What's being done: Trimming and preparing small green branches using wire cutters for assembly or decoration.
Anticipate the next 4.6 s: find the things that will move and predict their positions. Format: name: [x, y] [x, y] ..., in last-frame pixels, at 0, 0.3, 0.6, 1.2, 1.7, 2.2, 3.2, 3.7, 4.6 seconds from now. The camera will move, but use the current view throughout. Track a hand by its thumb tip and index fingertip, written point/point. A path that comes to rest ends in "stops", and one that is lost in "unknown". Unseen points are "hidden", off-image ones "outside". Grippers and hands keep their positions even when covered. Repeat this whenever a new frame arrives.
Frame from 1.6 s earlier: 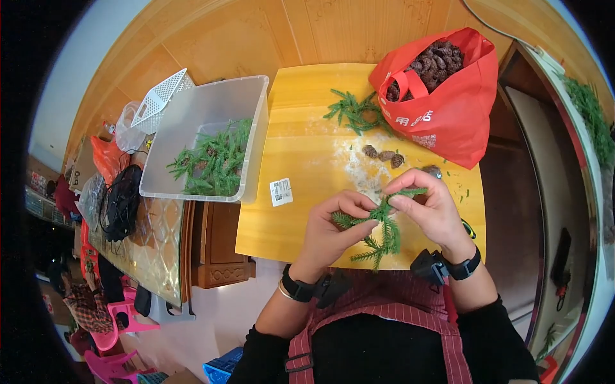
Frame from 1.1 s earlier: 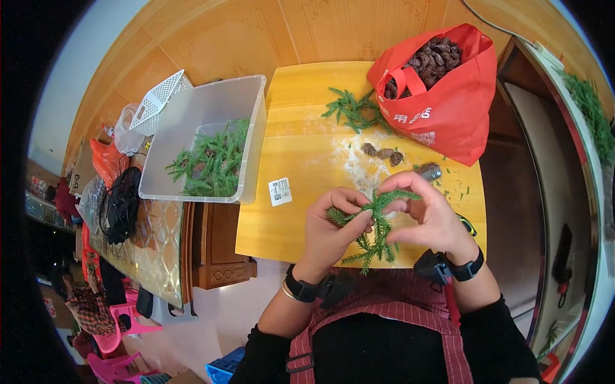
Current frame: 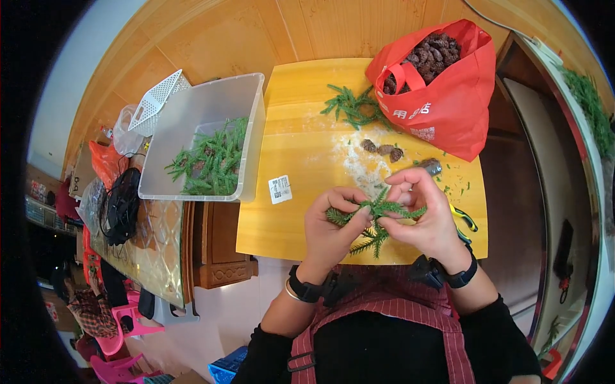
green fir sprig: [375, 214] [375, 214] [375, 214] [387, 208] [386, 212] [391, 211] [383, 206] stops
left hand: [367, 212]/[353, 211] [367, 210]/[352, 209] [365, 207]/[350, 207] [374, 221]/[371, 216] [372, 222]/[366, 226] [379, 224]/[373, 221] [380, 215]/[369, 207] [384, 222]/[374, 178] [376, 211]/[364, 172]
right hand: [384, 224]/[389, 184] [384, 221]/[390, 180] [385, 218]/[392, 179] [403, 215]/[408, 207] [400, 224]/[413, 229] [406, 217]/[406, 207] [400, 209]/[406, 200] stops

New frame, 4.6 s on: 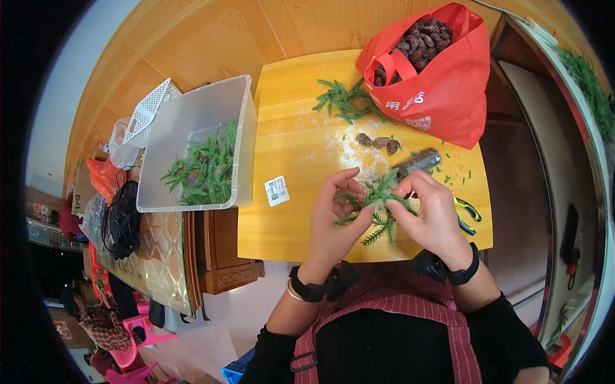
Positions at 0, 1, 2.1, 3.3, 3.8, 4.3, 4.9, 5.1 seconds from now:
green fir sprig: [379, 201] [378, 208] [381, 211] [380, 205] [348, 214] [331, 200] [316, 201] [316, 201]
small brown pine cone: [393, 146] [393, 146] [393, 146] [393, 146] [393, 146] [393, 144] [366, 201] [354, 202]
left hand: [374, 209]/[359, 170] [371, 205]/[368, 199] [370, 206]/[372, 196] [376, 217]/[367, 199] [346, 217]/[344, 204] [332, 206]/[314, 180] [360, 210]/[366, 193] [352, 208]/[356, 189]
right hand: [395, 203]/[404, 197] [392, 204]/[395, 192] [396, 207]/[391, 189] [391, 210]/[392, 171] [405, 159]/[401, 152] [398, 151]/[392, 137] [380, 201]/[373, 181] [402, 165]/[399, 163]

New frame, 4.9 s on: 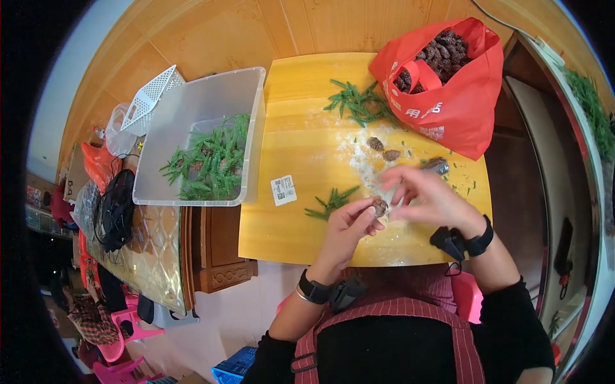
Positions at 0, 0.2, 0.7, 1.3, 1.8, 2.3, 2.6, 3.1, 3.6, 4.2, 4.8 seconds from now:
small brown pine cone: [379, 206] [367, 206] [357, 207] [358, 208] [359, 202] [381, 208] [387, 213] [384, 222] [381, 231] [382, 237] [391, 266]
short thin wire piece: hidden hidden hidden hidden [384, 155] [400, 202] [400, 205] [397, 213] [394, 218] [392, 223] [399, 256]
left hand: [373, 215]/[378, 198] [366, 212]/[369, 194] [361, 215]/[360, 195] [362, 218]/[360, 197] [355, 212]/[352, 190] [383, 223]/[371, 194] [386, 223]/[375, 197] [358, 221]/[373, 207] [356, 224]/[374, 214] [360, 230]/[370, 218] [382, 254]/[390, 254]
right hand: [395, 207]/[389, 187] [414, 172]/[411, 170] [405, 174]/[404, 173] [403, 172]/[401, 170] [409, 147]/[410, 145] [426, 195]/[426, 192] [423, 200]/[426, 197] [410, 210]/[410, 205] [404, 216]/[407, 212] [400, 223]/[410, 220] [397, 266]/[378, 237]

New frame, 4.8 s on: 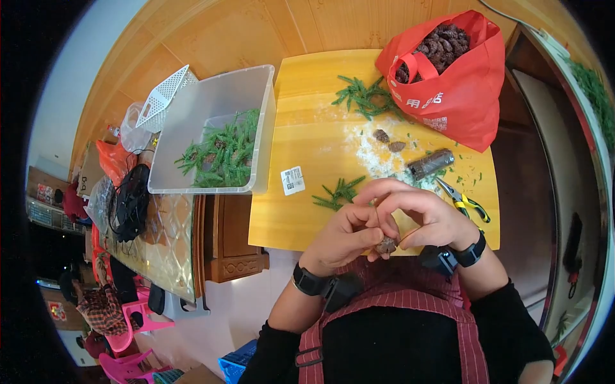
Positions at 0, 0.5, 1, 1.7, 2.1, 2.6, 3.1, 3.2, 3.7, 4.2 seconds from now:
small brown pine cone: [385, 246] [383, 224] [390, 221] [389, 218] [390, 221] [392, 219] [398, 214] [399, 216] [392, 211] [386, 206]
short thin wire piece: [396, 238] [396, 212] [407, 212] [404, 210] [406, 217] [397, 211] [399, 202] [399, 202] [400, 204] [398, 197]
left hand: [378, 235]/[387, 236] [380, 231]/[382, 214] [386, 224]/[389, 211] [384, 218]/[388, 210] [386, 222]/[389, 214] [392, 226]/[392, 215] [400, 223]/[401, 208] [399, 223]/[401, 211] [393, 214]/[393, 200] [375, 201]/[383, 192]
right hand: [394, 249]/[375, 219] [391, 229]/[385, 213] [396, 204]/[392, 204] [403, 199]/[394, 194] [403, 219]/[394, 205] [398, 215]/[398, 209] [410, 212]/[404, 199] [410, 216]/[407, 203] [441, 213]/[448, 176] [477, 219]/[480, 203]

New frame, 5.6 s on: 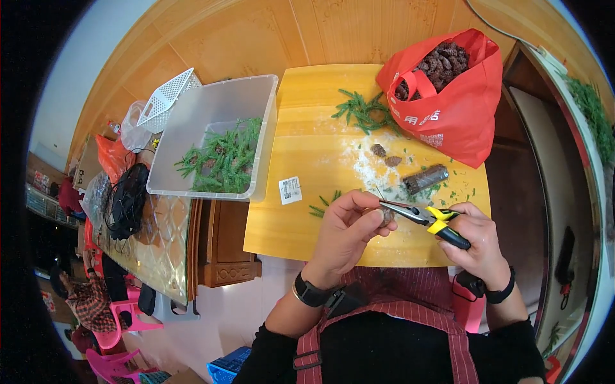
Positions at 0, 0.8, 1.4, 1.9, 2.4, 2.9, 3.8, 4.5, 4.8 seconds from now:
green fir sprig: [325, 204] [325, 204] [325, 204] [325, 204] [325, 204] [344, 209] [381, 200] [389, 208] [399, 211]
small brown pine cone: [384, 216] [388, 203] [385, 200] [380, 195] [413, 228] [421, 221] [406, 225] [405, 241] [419, 232]
yellow and black pliers: [435, 222] [434, 218] [435, 218] [475, 213] [463, 221] stops
short thin wire piece: [381, 197] [388, 181] [392, 179] [385, 177] [430, 223] hidden hidden hidden hidden
left hand: [376, 215]/[375, 204] [380, 207]/[380, 195] [386, 208]/[379, 192] [384, 205]/[374, 190] [407, 237]/[404, 224] [358, 223]/[350, 207] [380, 215]/[368, 188] [378, 207]/[368, 190] [401, 238]/[383, 196]
right hand: [443, 244]/[449, 234] [438, 241]/[450, 237] [439, 243]/[448, 239] [477, 239]/[477, 229] [447, 243]/[444, 219] [426, 218]/[417, 207] [408, 229]/[400, 220] [407, 243]/[400, 230] [424, 231]/[409, 223]

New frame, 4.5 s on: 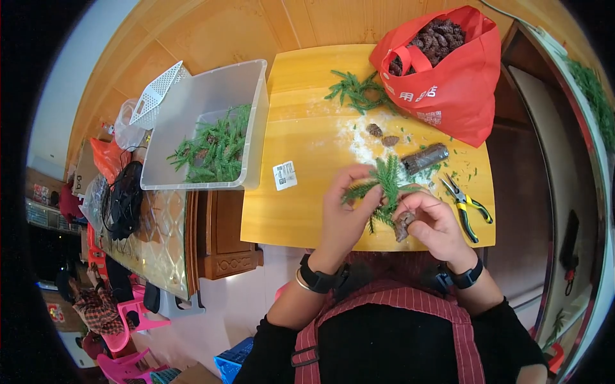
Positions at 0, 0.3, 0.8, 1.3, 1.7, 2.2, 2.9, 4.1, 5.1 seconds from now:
green fir sprig: [384, 189] [394, 192] [387, 191] [386, 194] [385, 196] [385, 196] [389, 196] [387, 189] [400, 198]
small brown pine cone: [405, 225] [419, 214] [415, 205] [404, 203] [408, 202] [407, 205] [411, 208] [433, 211] hidden
left hand: [375, 189]/[364, 171] [401, 221]/[379, 177] [379, 197]/[377, 176] [372, 189]/[365, 178] [359, 186]/[354, 177] [378, 207]/[366, 170] [384, 202]/[381, 179] [370, 186]/[365, 170] [387, 199]/[380, 187]
right hand: [407, 227]/[399, 213] [425, 214]/[408, 206] [413, 211]/[409, 201] [400, 210]/[395, 200] [401, 209]/[396, 199] [400, 214]/[398, 202] [403, 220]/[401, 205] [433, 218]/[435, 206] [410, 202]/[408, 186]

